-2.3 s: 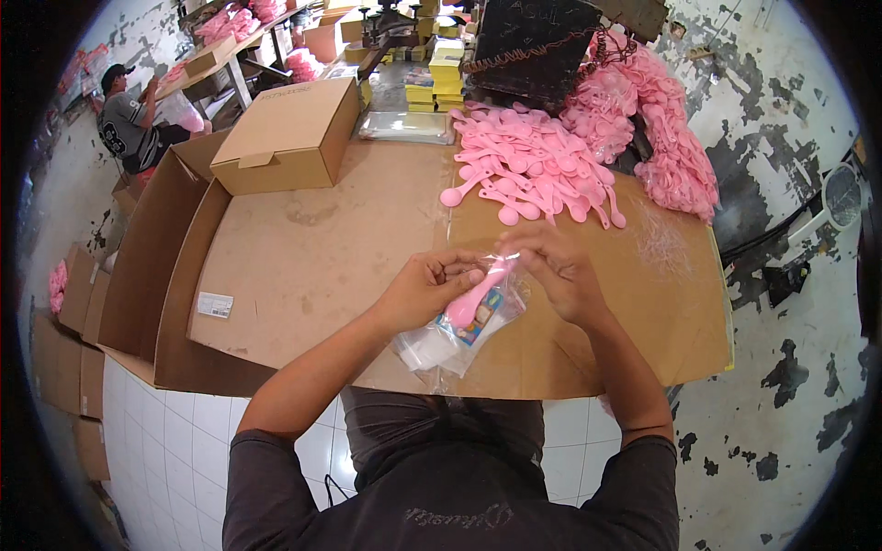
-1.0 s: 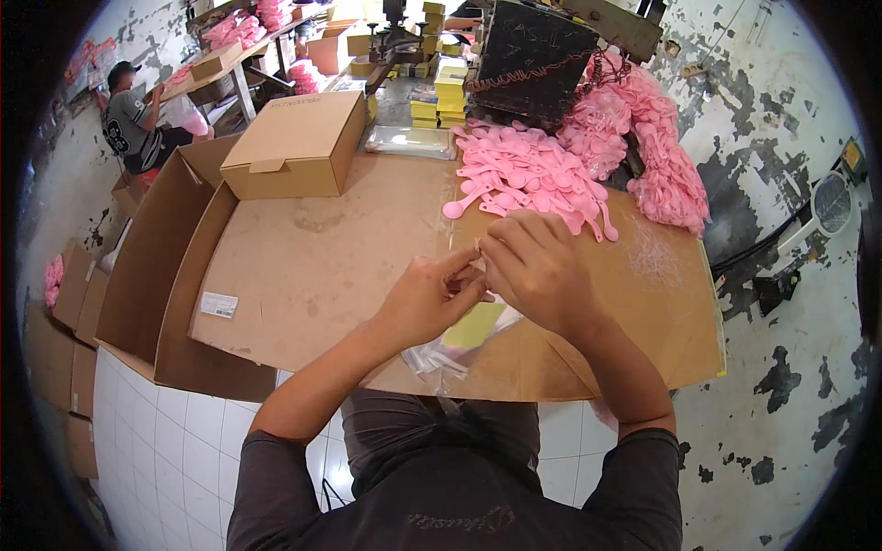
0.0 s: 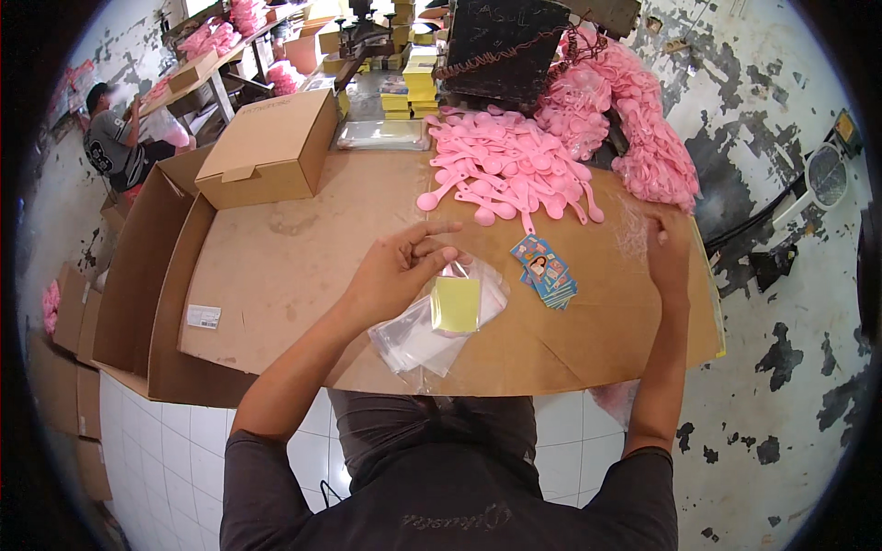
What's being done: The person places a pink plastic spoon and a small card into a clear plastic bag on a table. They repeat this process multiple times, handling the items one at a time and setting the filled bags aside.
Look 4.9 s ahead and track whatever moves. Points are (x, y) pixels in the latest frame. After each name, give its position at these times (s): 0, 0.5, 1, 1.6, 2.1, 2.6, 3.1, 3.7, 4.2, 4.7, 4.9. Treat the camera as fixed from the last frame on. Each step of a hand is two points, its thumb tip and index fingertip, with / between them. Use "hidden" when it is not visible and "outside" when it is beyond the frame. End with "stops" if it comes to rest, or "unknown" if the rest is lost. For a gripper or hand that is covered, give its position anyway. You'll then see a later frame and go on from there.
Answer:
clear plastic bag: (455, 298) (440, 298) (446, 291) (445, 291) (451, 289) (461, 288) (459, 296) (461, 294) (453, 296) (154, 241) hidden
pink plastic spoon: (453, 270) (430, 268) (435, 261) (434, 264) (440, 261) (446, 263) (450, 261) (450, 261) (436, 260) hidden hidden
blue picture card with yellow back: (456, 304) (440, 302) (446, 295) (445, 295) (451, 293) (461, 291) (459, 298) (461, 297) (454, 300) (154, 241) hidden
left hand: (451, 256)/(458, 230) (430, 249)/(439, 248) (431, 244)/(440, 245) (430, 256)/(439, 254) (433, 253)/(440, 247) (442, 259)/(449, 250) (438, 267)/(449, 252) (441, 268)/(450, 257) (432, 287)/(436, 257) (276, 231)/(288, 213) (435, 276)/(428, 260)
right hand: (655, 234)/(651, 213) (666, 209)/(660, 201) (691, 229)/(691, 221) (677, 230)/(675, 241) (591, 232)/(593, 221) (475, 261)/(469, 249) (485, 260)/(475, 253) (484, 264)/(475, 253) (484, 276)/(470, 251) (549, 262)/(559, 244) (546, 266)/(558, 252)

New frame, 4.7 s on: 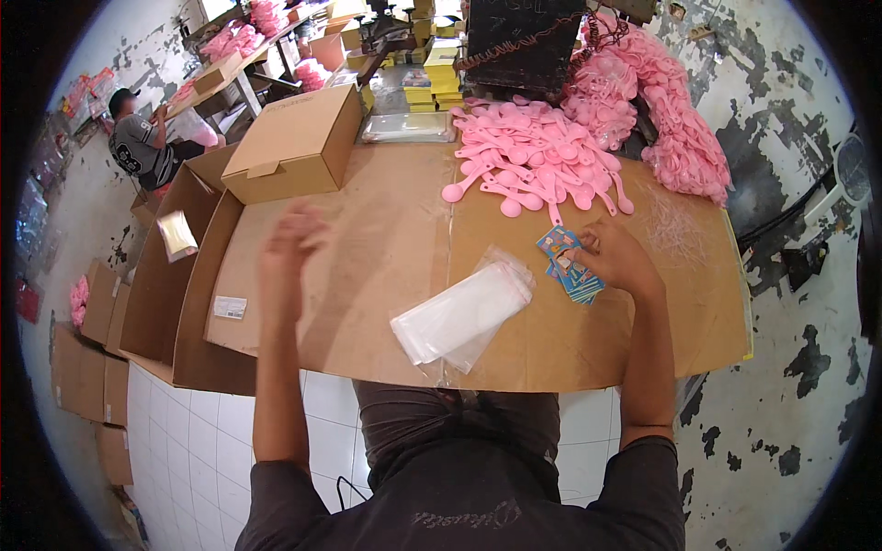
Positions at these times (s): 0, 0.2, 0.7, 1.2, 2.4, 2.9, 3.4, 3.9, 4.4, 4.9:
clear plastic bag: (463, 309) (463, 309) (469, 300) (456, 290) (469, 300) (467, 300) (473, 302) stops
blue picture card with yellow back: (564, 251) (564, 246) (533, 269) (516, 276) (503, 277) (479, 284) (485, 288) (482, 285) (475, 308) (480, 311)
pink plastic spoon: hidden hidden hidden (616, 191) (616, 191) (616, 191) (577, 208) (529, 229) (501, 242) (467, 296)
left hand: (297, 223)/(310, 206) (458, 268)/(452, 252) (473, 277)/(470, 266) (458, 249)/(462, 242) (484, 283)/(493, 244) (484, 269)/(482, 230) (487, 273)/(491, 249) (483, 268)/(489, 244) (487, 272)/(495, 250) (486, 269)/(500, 244)
right hand: (576, 254)/(586, 236) (572, 258)/(586, 244) (557, 265)/(551, 255) (532, 269)/(526, 258) (519, 264)/(508, 246) (508, 266)/(501, 252) (615, 186)/(617, 176) (550, 208)/(545, 172) (524, 236)/(516, 196) (518, 262)/(501, 246)

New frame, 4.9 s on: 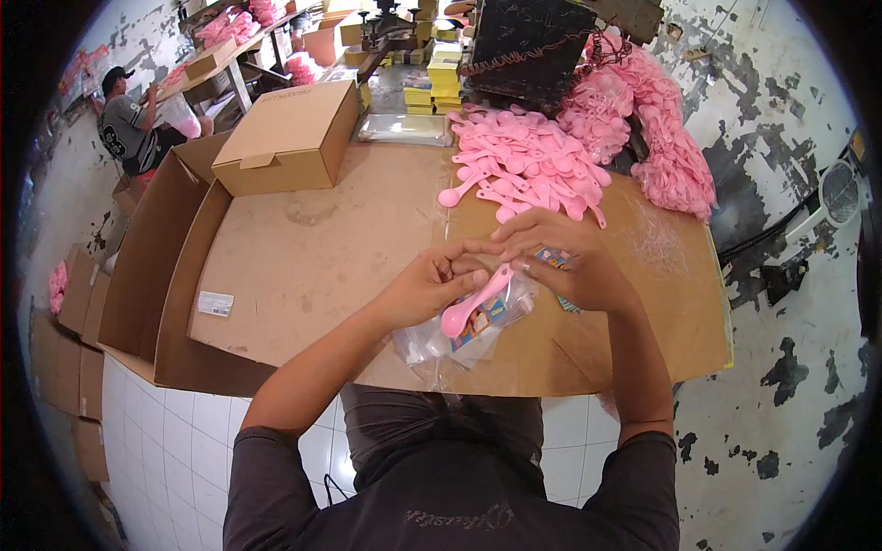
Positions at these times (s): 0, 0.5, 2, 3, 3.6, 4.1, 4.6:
clear plastic bag: (475, 306) (477, 289) (467, 286) (486, 287) (481, 290) (478, 286) (162, 198)
blue picture card with yellow back: (480, 317) (479, 287) (467, 289) (486, 290) (481, 294) (479, 289) (164, 207)
pink plastic spoon: (474, 302) (498, 268) (461, 323) (490, 255) (489, 257) (488, 255) (162, 176)
left hand: (486, 275)/(499, 252) (481, 292)/(496, 243) (465, 244)/(472, 220) (463, 261)/(470, 250) (461, 268)/(468, 257) (459, 274)/(460, 258) (209, 233)/(220, 206)
right hand: (520, 270)/(506, 254) (512, 249)/(511, 232) (704, 250)/(706, 235) (507, 262)/(499, 254) (508, 269)/(498, 262) (497, 285)/(484, 260) (566, 250)/(575, 238)

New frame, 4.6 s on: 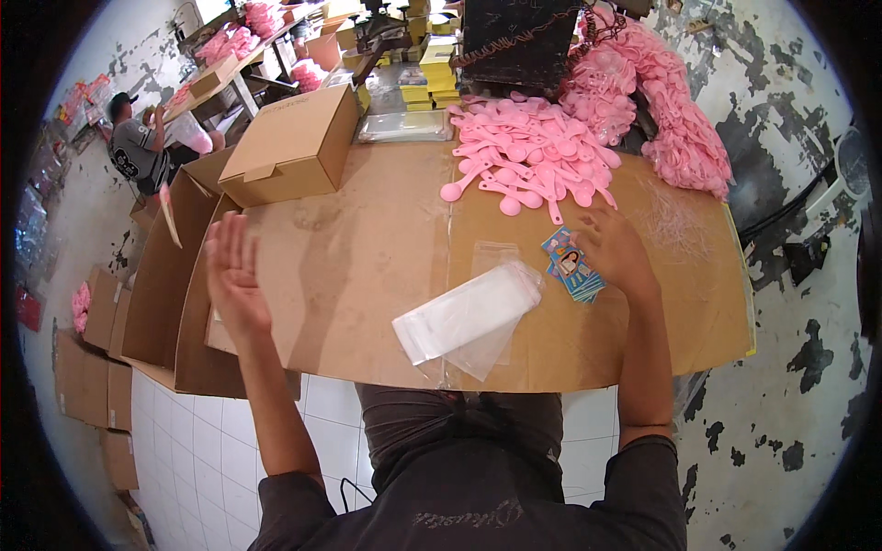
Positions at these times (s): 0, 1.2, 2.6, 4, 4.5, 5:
clear plastic bag: (466, 311) (469, 306) (474, 304) (481, 307) (503, 292) (489, 308)
blue picture card with yellow back: (568, 255) (511, 271) (480, 293) (471, 313) (498, 298) (484, 311)
pink plastic spoon: (604, 196) (604, 196) (531, 244) (474, 309) (470, 325) (465, 324)
left hand: (216, 246)/(226, 220) (489, 278)/(489, 237) (486, 263)/(485, 231) (491, 270)/(503, 254) (485, 268)/(499, 241) (494, 271)/(493, 242)
right hand: (575, 238)/(584, 225) (531, 256)/(521, 243) (558, 227)/(551, 227) (509, 276)/(497, 269) (516, 247)/(516, 232) (505, 253)/(501, 235)

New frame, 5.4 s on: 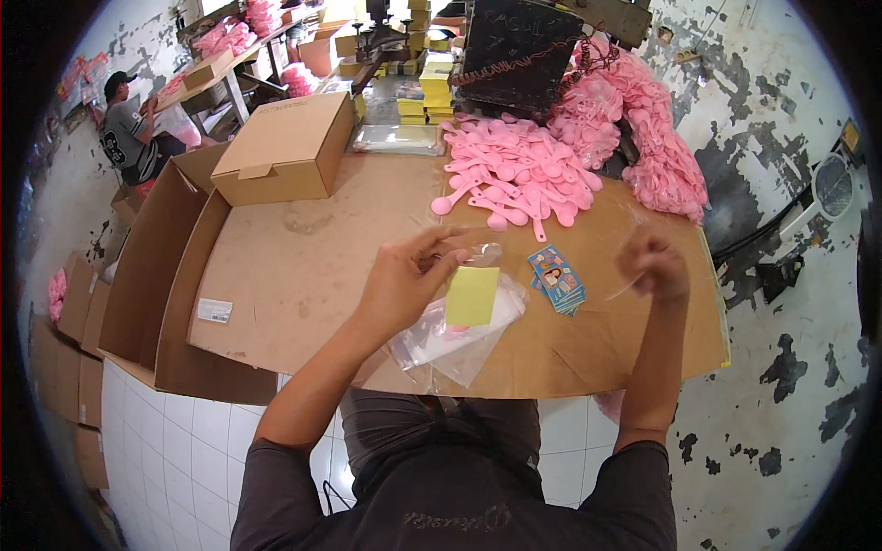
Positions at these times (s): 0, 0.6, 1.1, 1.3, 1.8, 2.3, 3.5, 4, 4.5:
pink plastic spoon: (456, 329) (476, 324) (470, 321) (465, 325) (467, 335) (468, 326) hidden hidden hidden
blue picture card with yellow back: (553, 273) (553, 273) hidden hidden hidden hidden (550, 263) (512, 306) (523, 266)
left hand: (461, 258)/(464, 235) (474, 249)/(474, 222) (463, 261)/(468, 247) (457, 258)/(463, 249) (448, 262)/(458, 257) (447, 266)/(456, 252) (473, 296)/(465, 282) (458, 279)/(456, 273) (466, 285)/(473, 275)
right hand: (635, 255)/(635, 253) (563, 262)/(558, 237) (496, 266)/(487, 250) (501, 261)/(492, 252) (506, 261)/(493, 256) (496, 281)/(485, 250) (564, 266)/(570, 253) (515, 301)/(514, 293) (528, 261)/(526, 245)

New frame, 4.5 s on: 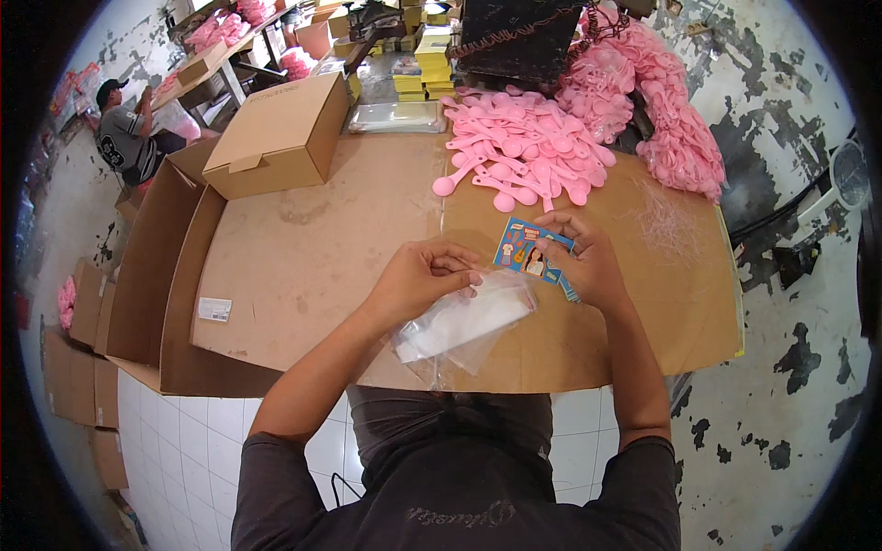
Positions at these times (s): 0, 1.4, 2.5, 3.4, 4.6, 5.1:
clear plastic bag: (466, 310) (486, 312) (469, 300) (454, 278) (470, 290) (455, 315)
blue picture card with yellow back: (532, 251) (535, 259) (519, 266) (466, 261) (480, 283) (466, 318)
pink plastic spoon: hidden hidden hidden (509, 204) (478, 272) (453, 312)
left hand: (471, 273)/(478, 261) (493, 320)/(492, 309) (488, 286)/(493, 283) (465, 247)/(469, 236) (476, 262)/(488, 258) (474, 281)/(498, 277)
right hand: (538, 245)/(534, 228) (542, 247)/(537, 230) (517, 261)/(514, 226) (551, 199)/(536, 190) (511, 250)/(492, 207) (495, 288)/(472, 263)

